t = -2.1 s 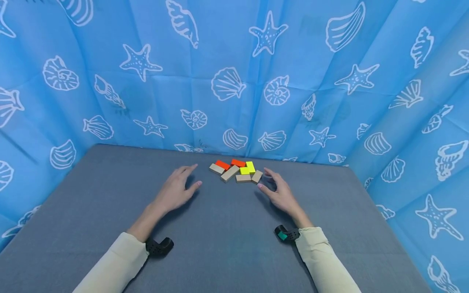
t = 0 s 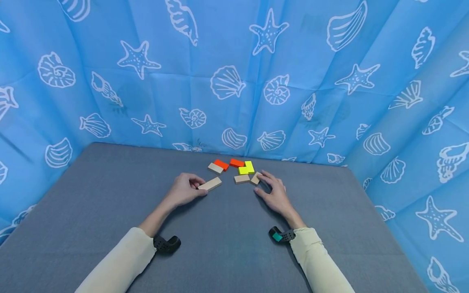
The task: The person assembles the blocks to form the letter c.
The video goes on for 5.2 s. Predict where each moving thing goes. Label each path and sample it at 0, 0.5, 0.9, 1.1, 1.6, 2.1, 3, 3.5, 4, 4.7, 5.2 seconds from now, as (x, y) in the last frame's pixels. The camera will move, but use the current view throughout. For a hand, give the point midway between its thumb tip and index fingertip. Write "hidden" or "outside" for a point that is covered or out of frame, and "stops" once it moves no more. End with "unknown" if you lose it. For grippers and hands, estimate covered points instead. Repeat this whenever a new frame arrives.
long plain wooden block: (210, 185) (205, 188) (204, 189) (203, 190) (203, 192) (198, 195) (196, 197) stops
plain wooden block: (256, 178) (254, 185) (251, 188) (248, 191) (248, 191) (248, 191) (245, 193) (230, 191) (217, 186) (212, 184) (207, 182)
left hand: (211, 188) (205, 191) (202, 194) (203, 196) (209, 189) (205, 195) stops
right hand: (261, 182) (260, 187) (256, 191) (254, 192) (253, 192) (253, 193) (249, 194) (235, 193) (222, 188) (216, 188) (211, 190)

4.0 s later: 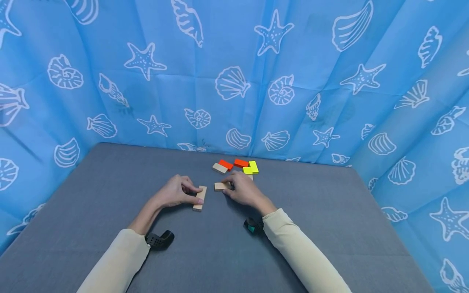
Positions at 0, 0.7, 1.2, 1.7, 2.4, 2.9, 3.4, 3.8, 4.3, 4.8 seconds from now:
plain wooden block: (222, 186) (217, 184) (212, 182) stops
right hand: (226, 188) (221, 188) (216, 190) (213, 189) (214, 190) (223, 177) (228, 179) (234, 183) stops

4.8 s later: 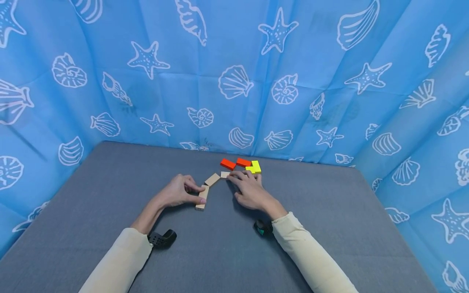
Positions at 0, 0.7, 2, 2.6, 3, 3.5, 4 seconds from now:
right hand: (235, 185) (235, 185) (246, 183) (245, 180) (245, 180) (244, 180) (256, 173)

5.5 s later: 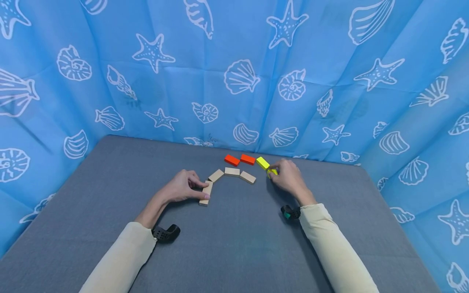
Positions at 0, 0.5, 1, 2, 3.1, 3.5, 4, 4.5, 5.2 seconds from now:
orange block: (232, 160) (232, 160) (231, 160) (232, 158) (221, 206) (217, 213) (208, 216) stops
right hand: (273, 171) (246, 158) (235, 157) (235, 161) (225, 206) (222, 211) (214, 213) stops

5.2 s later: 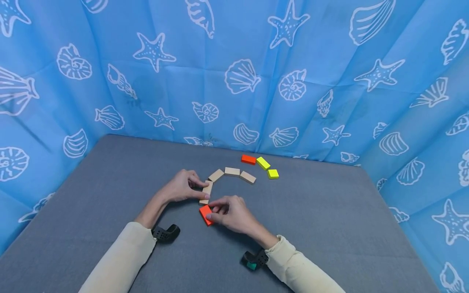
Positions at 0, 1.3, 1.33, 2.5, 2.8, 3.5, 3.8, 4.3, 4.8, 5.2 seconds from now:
orange block: (248, 160) (249, 159) (249, 159) (233, 201) (232, 211) (228, 224) (225, 226) stops
right hand: (213, 210) (252, 160) (252, 160) (237, 202) (235, 212) (230, 225) (227, 228) (226, 228) (230, 221) (260, 175)

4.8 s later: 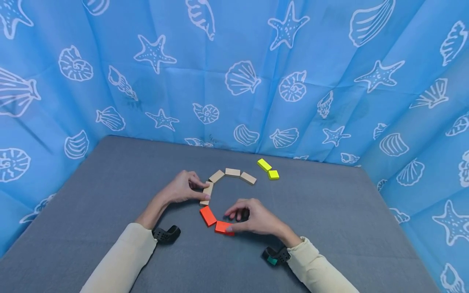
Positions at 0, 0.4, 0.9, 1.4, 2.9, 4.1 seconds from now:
rectangular yellow block: (265, 164) (265, 164) (265, 165) (265, 164) (245, 225) (245, 225)
small square yellow block: (273, 174) (273, 174) (273, 174) (273, 174) (273, 174) (269, 189)
right hand: (231, 222) (260, 176) (269, 165) (269, 166) (249, 226) (271, 191)

